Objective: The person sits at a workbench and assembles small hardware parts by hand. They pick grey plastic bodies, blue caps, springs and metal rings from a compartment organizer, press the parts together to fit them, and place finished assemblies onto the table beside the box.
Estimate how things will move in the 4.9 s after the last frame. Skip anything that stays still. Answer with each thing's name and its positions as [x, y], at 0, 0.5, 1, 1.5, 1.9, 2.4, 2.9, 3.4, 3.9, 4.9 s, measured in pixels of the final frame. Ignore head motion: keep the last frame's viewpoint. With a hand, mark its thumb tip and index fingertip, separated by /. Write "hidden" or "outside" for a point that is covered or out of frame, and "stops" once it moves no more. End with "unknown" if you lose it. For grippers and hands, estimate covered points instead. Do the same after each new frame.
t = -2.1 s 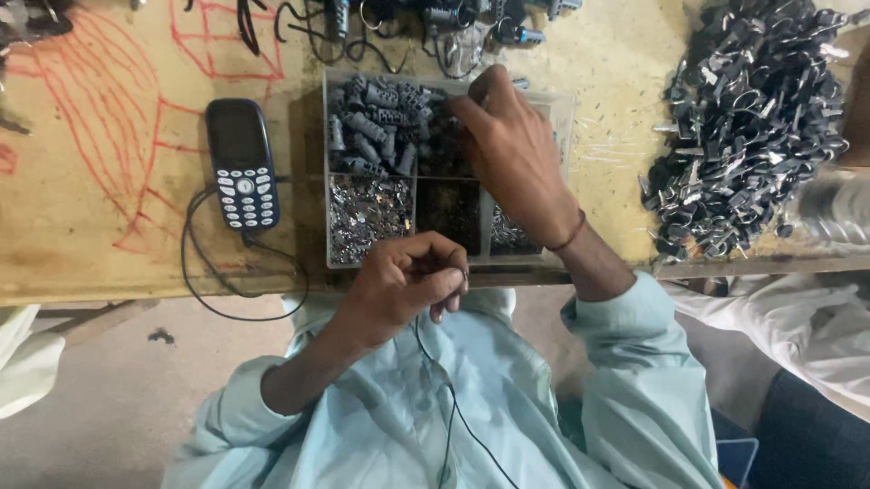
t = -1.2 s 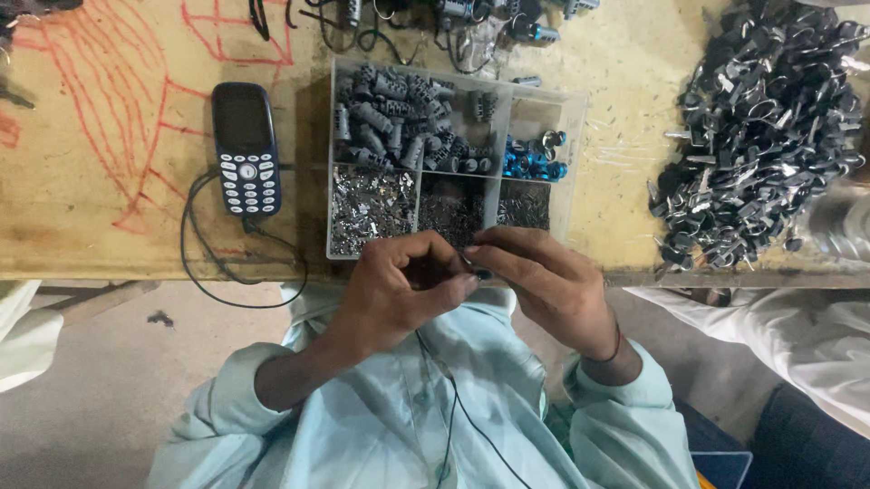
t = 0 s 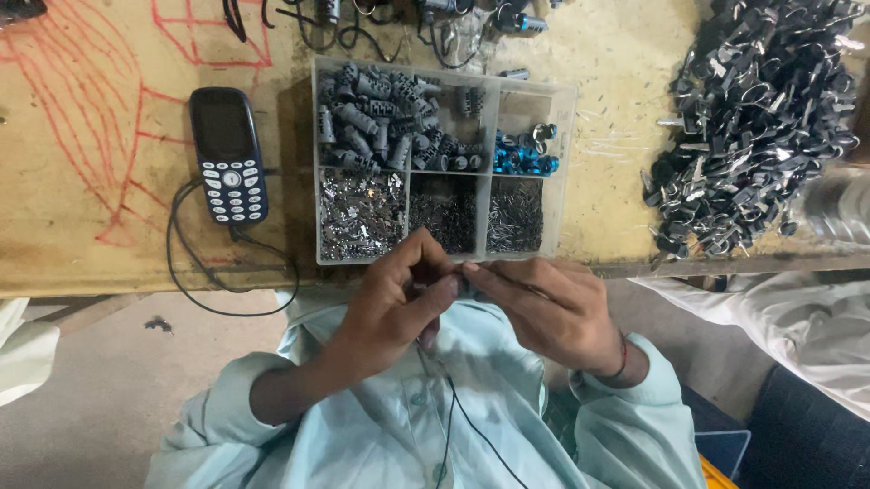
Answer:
grey plastic lock body: [461, 281] [454, 271] [454, 264] [467, 264] [471, 266] [452, 258] [433, 251] [431, 256] [482, 225] [590, 159]
blue lock cap: hidden hidden hidden [488, 263] [486, 260] [466, 257] [446, 254] [444, 259] [492, 231] [592, 173]
pair of black-headed keys on a ring: hidden hidden hidden hidden hidden hidden hidden [704, 127] [508, 276] [598, 195]
left hand: [457, 288]/[446, 287] [453, 283]/[449, 269] [448, 275]/[450, 259] [451, 294]/[460, 277] [454, 293]/[457, 285] [453, 291]/[467, 264] [446, 263]/[450, 238] [435, 272]/[452, 244] [438, 289]/[475, 255] [373, 233]/[365, 227]
right hand: [494, 291]/[478, 273] [491, 280]/[469, 263] [545, 134]/[550, 129] [503, 280]/[491, 247] [501, 263]/[504, 249] [466, 266]/[468, 244] [687, 126]/[691, 114] [691, 105]/[688, 103] [520, 296]/[493, 270] [449, 247]/[448, 230]

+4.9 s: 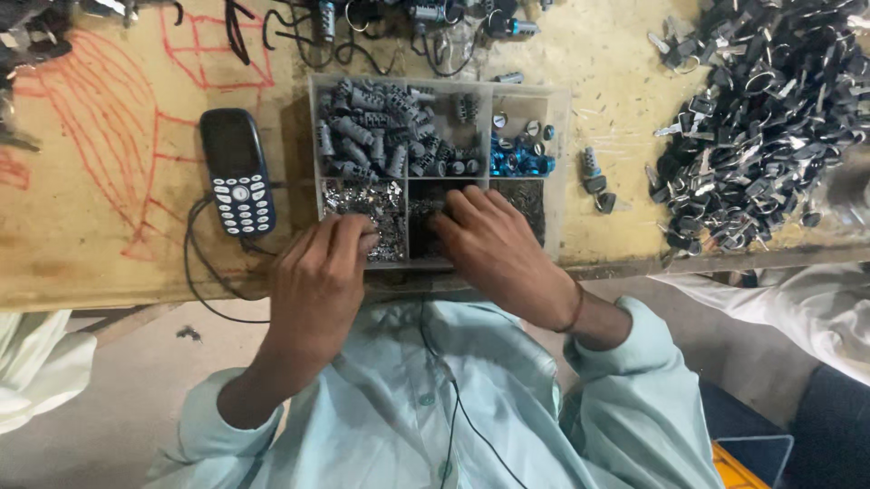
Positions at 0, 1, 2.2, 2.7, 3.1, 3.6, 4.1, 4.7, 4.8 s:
left hand: [375, 240]/[367, 234] [428, 256]/[431, 241] [438, 246]/[445, 233] [442, 256]/[443, 246] [442, 264]/[449, 255] [449, 266]/[453, 258] [460, 255]/[469, 250] [458, 269]/[457, 253] [456, 271]/[458, 261]
right hand: [451, 250]/[449, 234] [466, 238]/[470, 227] [479, 226]/[477, 213] [469, 247]/[466, 230] [464, 253]/[466, 237] [530, 235]/[535, 227] [476, 262]/[484, 249] [483, 268]/[490, 253] [485, 272]/[477, 255]

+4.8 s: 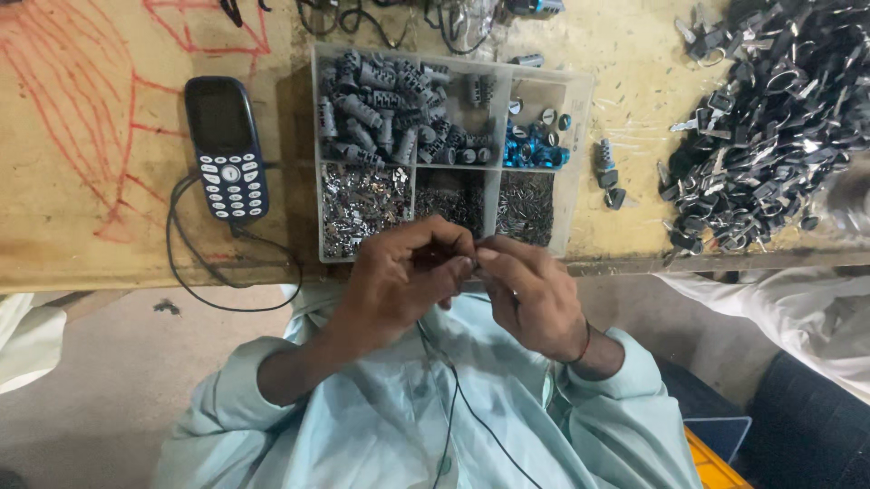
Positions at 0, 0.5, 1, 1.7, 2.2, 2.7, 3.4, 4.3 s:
grey plastic lock body: hidden hidden [476, 227] [465, 244] [468, 263] [477, 273] [491, 272] [480, 289]
blue lock cap: hidden hidden hidden hidden hidden hidden [522, 274] [494, 290]
left hand: [463, 267]/[465, 255] [449, 260]/[455, 256] [456, 245]/[460, 243] [462, 244]/[455, 234] [465, 283]/[461, 264] [469, 276]/[472, 265] [468, 294]/[481, 284] [478, 304]/[463, 306]
right hand: [489, 266]/[483, 249] [472, 138]/[472, 109] [485, 241]/[479, 209] [489, 249]/[481, 232] [530, 102]/[523, 92] [519, 111]/[518, 92] [532, 282]/[524, 257] [510, 303]/[496, 280]

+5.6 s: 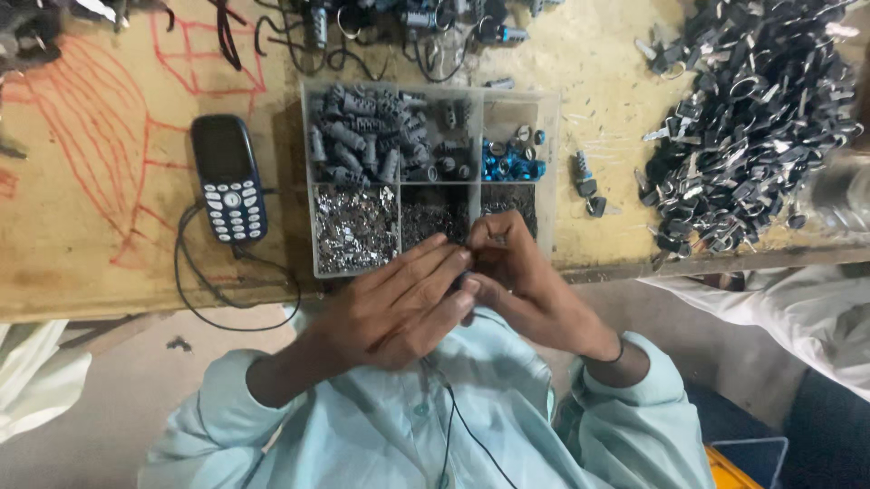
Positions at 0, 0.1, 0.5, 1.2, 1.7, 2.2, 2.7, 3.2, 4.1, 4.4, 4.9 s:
grey plastic lock body: [580, 162] [580, 162] [580, 162] [530, 217] hidden hidden hidden hidden hidden hidden hidden
pair of black-headed keys on a ring: [591, 197] [591, 197] [592, 193] [522, 249] [507, 285] hidden hidden hidden hidden hidden hidden
grey plastic lock body: hidden hidden [456, 270] [470, 274] [460, 288] hidden hidden hidden hidden hidden hidden
blue lock cap: [462, 281] [464, 279] [469, 273] [487, 275] [483, 288] hidden hidden hidden hidden hidden hidden
left hand: [455, 305]/[460, 288] [471, 290]/[478, 258] [454, 278]/[462, 255] [450, 285]/[463, 254] [441, 293]/[436, 287] [364, 245]/[354, 244] [421, 250]/[427, 237] [442, 268]/[450, 246] [445, 267]/[445, 262] [454, 269]/[451, 259] [472, 280]/[477, 270]
right hand: [477, 285]/[483, 255] [472, 273]/[477, 249] [606, 211]/[622, 194] [513, 255]/[559, 240] [470, 303]/[474, 225] [452, 241]/[452, 227] [470, 232]/[470, 229] [466, 246]/[471, 236] [522, 231]/[527, 213] [532, 235]/[533, 223] [503, 281]/[500, 273]

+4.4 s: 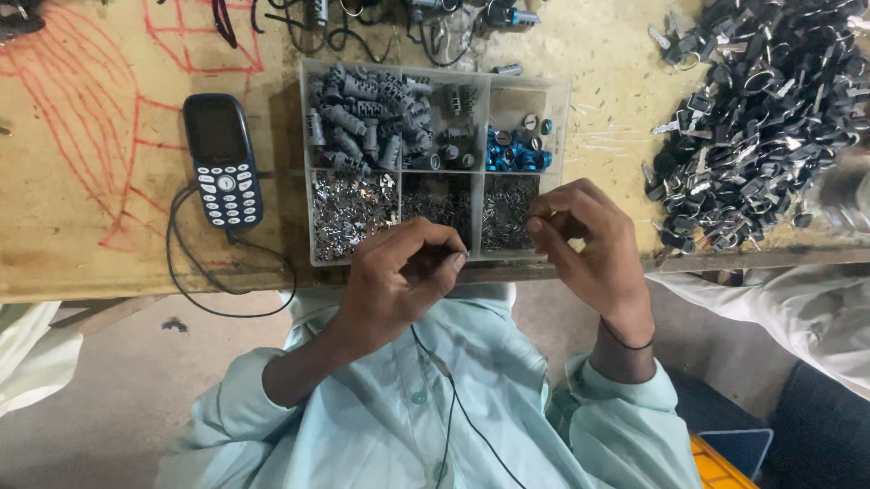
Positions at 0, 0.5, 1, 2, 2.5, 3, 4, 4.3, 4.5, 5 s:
grey plastic lock body: hidden hidden hidden hidden [484, 229] [472, 251] [468, 266] [475, 259] stops
blue lock cap: hidden hidden hidden hidden hidden hidden hidden [534, 122] [550, 188] [526, 219]
left hand: [455, 261]/[452, 250] [473, 272]/[478, 262] [488, 271]/[490, 262] [490, 256]/[492, 252] [451, 249]/[456, 248] [464, 264]/[455, 262] [458, 275]/[465, 260] [465, 276]/[464, 265] [459, 282]/[467, 268] [464, 286]/[478, 246]
right hand: [535, 227]/[537, 215] [504, 274]/[501, 265] [514, 271]/[510, 264] [531, 184]/[530, 170] [491, 250]/[485, 206] [495, 249]/[468, 231] [515, 140]/[516, 133] [539, 136]/[541, 127] [537, 178]/[528, 176] [476, 278]/[481, 250]

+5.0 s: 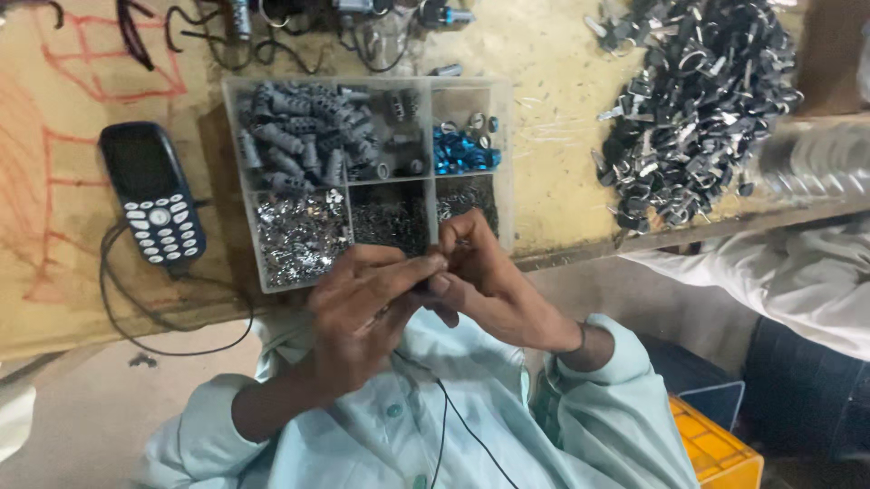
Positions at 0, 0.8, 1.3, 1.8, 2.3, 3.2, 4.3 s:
grey plastic lock body: [435, 267] [432, 277] [485, 210] [543, 136] stops
blue lock cap: [482, 217] [443, 278] [491, 217] [544, 151] stops
pair of black-headed keys on a ring: hidden [598, 250] [442, 301] [538, 178] stops
left hand: [426, 293]/[434, 251] [427, 289]/[443, 262] [445, 315]/[447, 272] [323, 250]/[316, 251] [352, 254]/[346, 244] [399, 261]/[402, 241] [420, 268]/[420, 255]
right hand: [438, 283]/[441, 253] [588, 237]/[585, 223] [476, 317]/[434, 271] [464, 217]/[460, 202] [417, 224]/[419, 215] [425, 246]/[427, 241] [465, 256]/[469, 241]

